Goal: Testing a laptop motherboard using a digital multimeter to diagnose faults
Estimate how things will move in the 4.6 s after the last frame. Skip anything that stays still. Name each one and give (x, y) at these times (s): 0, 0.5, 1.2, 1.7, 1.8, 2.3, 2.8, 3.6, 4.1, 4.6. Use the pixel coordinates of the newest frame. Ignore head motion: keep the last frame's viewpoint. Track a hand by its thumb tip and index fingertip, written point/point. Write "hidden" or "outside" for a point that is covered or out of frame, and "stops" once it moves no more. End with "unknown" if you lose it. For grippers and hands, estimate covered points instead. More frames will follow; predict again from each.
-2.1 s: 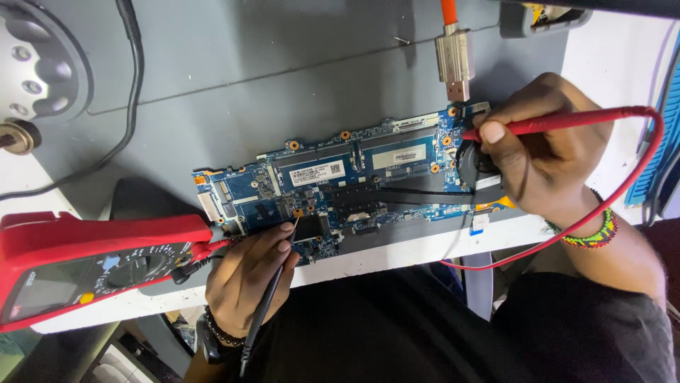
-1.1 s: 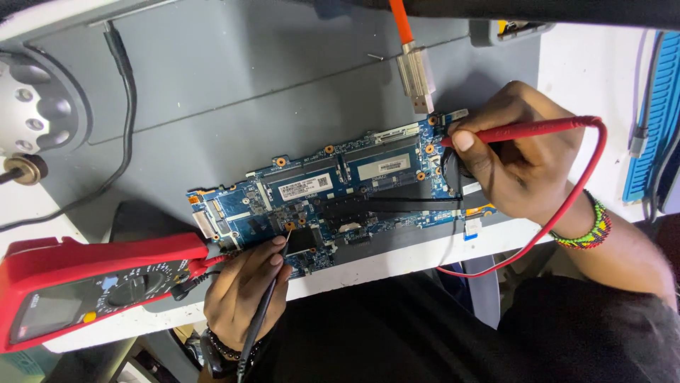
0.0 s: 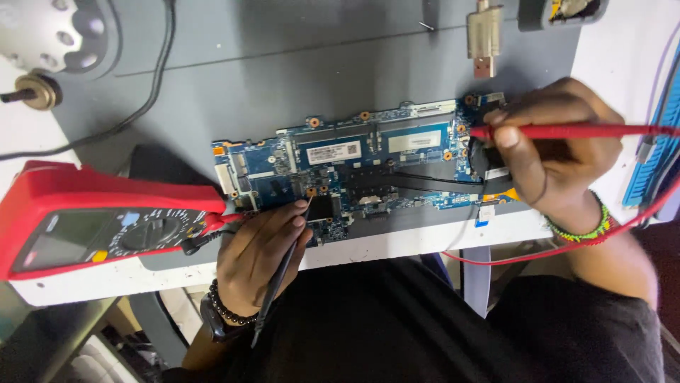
red multimeter probe: (552, 132) (451, 185) (418, 201) (421, 201) (421, 201) (420, 204) (420, 205) (420, 205) (417, 209) (416, 210)
right hand: (504, 124)/(506, 122) (408, 200)/(400, 187) (375, 207)/(380, 200) (376, 203)/(385, 196) (376, 204)/(384, 196) (371, 208)/(382, 199) (373, 210)/(385, 199) (372, 210)/(382, 199) (367, 215)/(379, 203) (367, 216)/(379, 205)

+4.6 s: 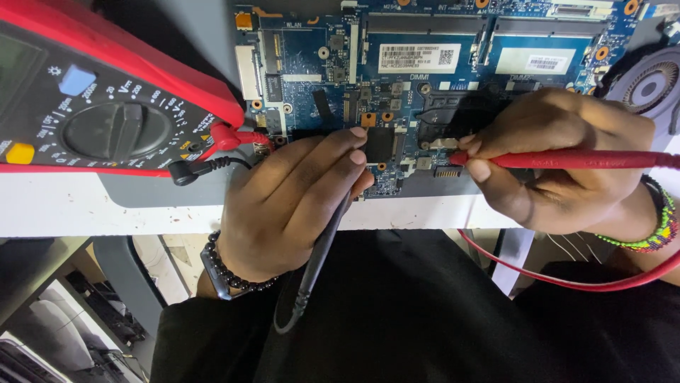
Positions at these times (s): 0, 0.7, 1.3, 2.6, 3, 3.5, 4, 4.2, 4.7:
right hand: (463, 163)/(481, 151) (472, 171)/(475, 149) (467, 164)/(480, 149) (465, 165)/(481, 157) (457, 168)/(498, 186) (459, 168)/(474, 176) (463, 169)/(479, 154) (463, 166)/(476, 154) (464, 168)/(488, 147)

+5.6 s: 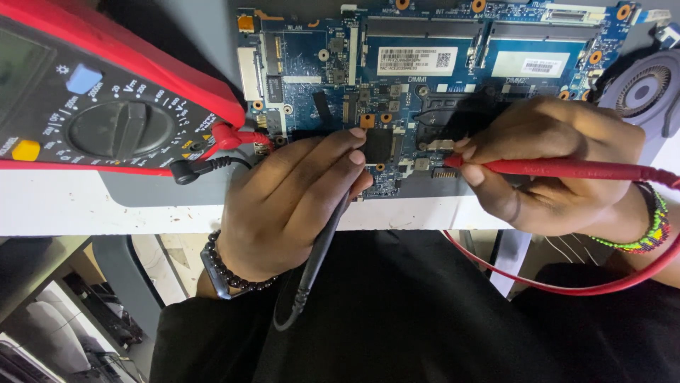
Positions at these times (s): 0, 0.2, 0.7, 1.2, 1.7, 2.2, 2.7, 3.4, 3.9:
red multimeter probe: (549, 167) (552, 166) (551, 166) (551, 166) (552, 166) (539, 170) stops
right hand: (461, 167)/(476, 153) (459, 167)/(484, 182) (463, 164)/(481, 149) (461, 162)/(474, 154) (462, 164)/(475, 148) (458, 174)/(467, 149) stops

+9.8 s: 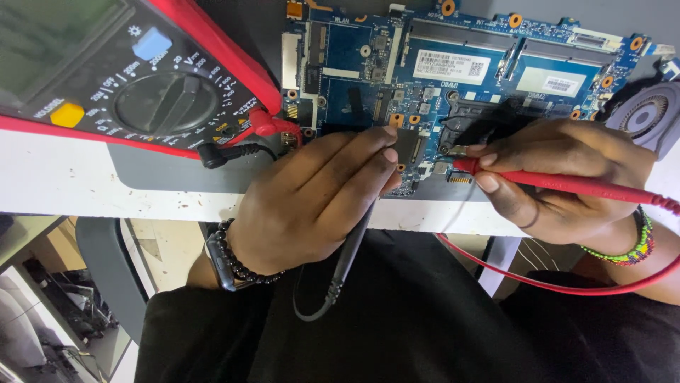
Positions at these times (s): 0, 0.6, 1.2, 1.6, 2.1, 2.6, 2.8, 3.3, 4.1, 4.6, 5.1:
red multimeter probe: (557, 182) (554, 181) (557, 182) (557, 181) (558, 181) (567, 174) (579, 169) (595, 164) (585, 145) (603, 164) (569, 195)
right hand: (480, 172)/(490, 162) (477, 174)/(489, 156) (481, 170)/(495, 156) (484, 168)/(492, 158) (481, 168)/(489, 164) (486, 164)/(495, 154) (497, 152)/(510, 146) (533, 139)/(539, 135) (527, 158)/(542, 127) (512, 164)/(577, 145) (497, 191)/(527, 188)

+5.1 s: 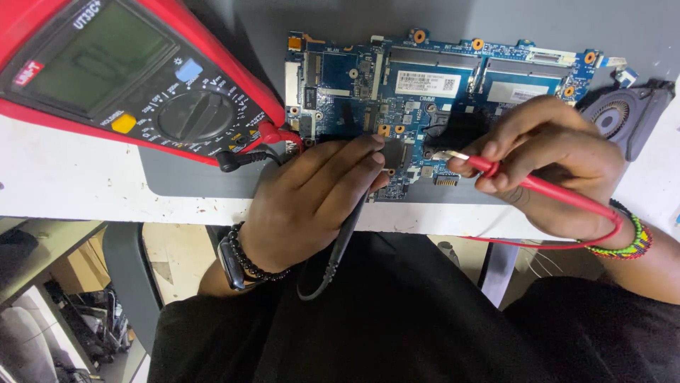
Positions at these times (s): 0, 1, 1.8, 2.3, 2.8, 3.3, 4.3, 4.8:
red multimeter probe: (531, 183) (515, 170) (499, 184) (481, 201) (466, 201) (481, 198) stops
right hand: (472, 184)/(496, 179) (466, 180)/(464, 161) (448, 191)/(453, 170) (440, 202)/(438, 189) (510, 224)/(431, 200) (438, 199)/(437, 185) stops

